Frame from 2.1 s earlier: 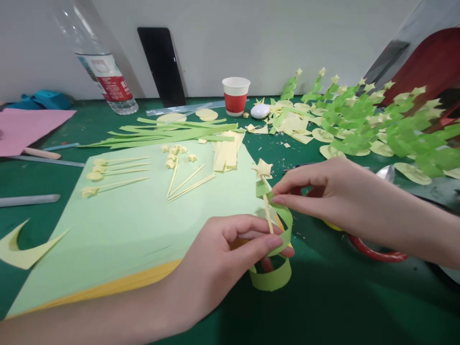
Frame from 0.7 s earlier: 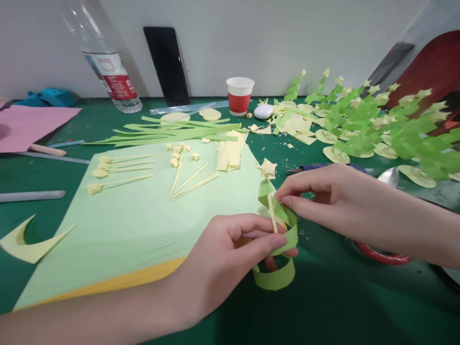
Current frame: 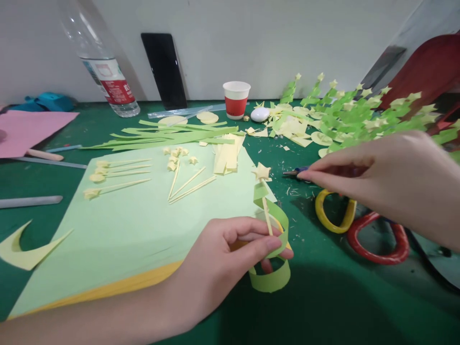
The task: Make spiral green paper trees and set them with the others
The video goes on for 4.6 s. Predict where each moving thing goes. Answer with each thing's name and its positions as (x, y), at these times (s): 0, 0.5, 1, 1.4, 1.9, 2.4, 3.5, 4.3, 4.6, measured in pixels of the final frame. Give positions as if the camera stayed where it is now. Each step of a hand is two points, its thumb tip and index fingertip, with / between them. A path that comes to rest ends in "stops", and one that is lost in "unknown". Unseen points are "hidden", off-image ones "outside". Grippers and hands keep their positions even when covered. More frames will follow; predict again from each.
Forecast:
green spiral paper tree with star-topped stick: (270, 229) (277, 227) hidden hidden hidden hidden hidden hidden (365, 232)
left hand: (285, 237)/(291, 250) (296, 236)/(298, 253) unknown
right hand: (301, 179)/(313, 191) (303, 207)/(304, 214) unknown

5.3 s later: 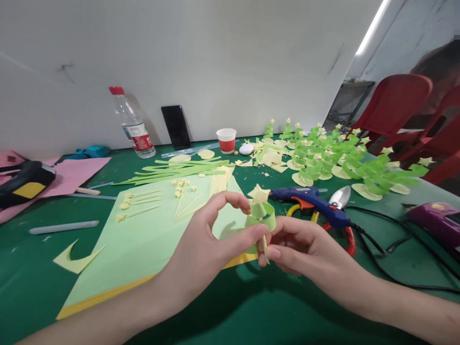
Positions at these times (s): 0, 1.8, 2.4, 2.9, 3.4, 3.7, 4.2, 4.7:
green spiral paper tree with star-topped stick: (261, 220) (233, 165) (231, 162) (249, 154) (274, 160) (277, 160) (272, 158) (255, 148)
left hand: (261, 224)/(247, 215) (236, 172)/(239, 175) (235, 171)/(238, 174) (252, 174)/(252, 183) (267, 189)/(274, 199) (271, 192)/(283, 198) (269, 191)/(280, 196) (256, 172)/(261, 180)

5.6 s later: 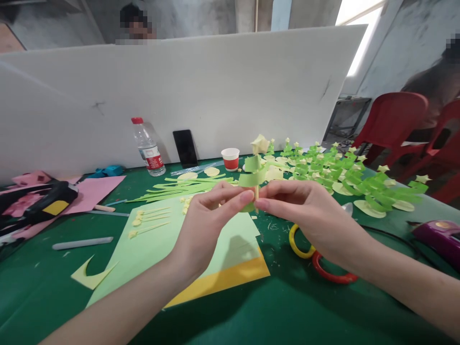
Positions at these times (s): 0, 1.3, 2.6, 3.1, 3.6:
green spiral paper tree with star-topped stick: (254, 175) (260, 175) (253, 209) (248, 226) (245, 230)
left hand: (252, 190)/(259, 195) (267, 214)/(263, 224) (258, 233)/(257, 245) (259, 251)/(259, 251) (249, 248)/(252, 258)
right hand: (252, 211)/(256, 208) (255, 196)/(260, 192) (252, 197)/(261, 198) (244, 216)/(256, 217) (265, 209)/(264, 203)

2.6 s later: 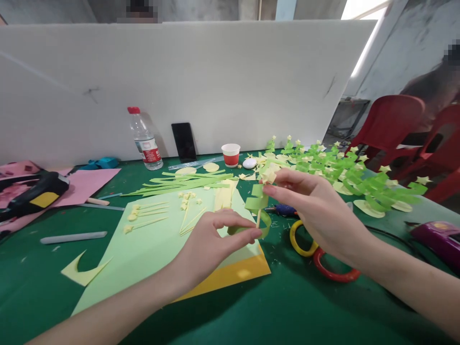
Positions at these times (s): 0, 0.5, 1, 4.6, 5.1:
green spiral paper tree with star-topped stick: (259, 206) (251, 223) (246, 227) (242, 221) (242, 222)
left hand: (263, 230)/(261, 244) (262, 250)/(261, 250) (250, 246)/(254, 257) (247, 251)/(247, 246) (247, 251)/(246, 248)
right hand: (259, 194)/(267, 195) (249, 213)/(261, 214) (269, 207)/(267, 201) unknown

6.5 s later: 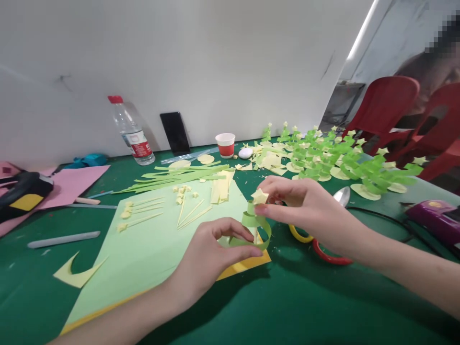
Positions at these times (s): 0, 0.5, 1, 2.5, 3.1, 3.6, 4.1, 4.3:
green spiral paper tree with star-topped stick: (256, 222) (264, 219) (263, 221) (263, 214) (268, 200) (261, 207) (257, 214) (256, 214)
left hand: (264, 249)/(252, 251) (271, 248)/(250, 255) (270, 243)/(248, 250) (269, 231)/(247, 220) (255, 206)/(273, 218) (260, 213)/(249, 196) (263, 223)/(253, 200) (264, 222)/(254, 200)
right hand: (253, 213)/(269, 220) (261, 209)/(269, 218) (259, 213)/(270, 223) (261, 207)/(273, 218) (265, 176)/(272, 192) (256, 196)/(267, 206) (257, 210)/(270, 218) (255, 213)/(271, 220)

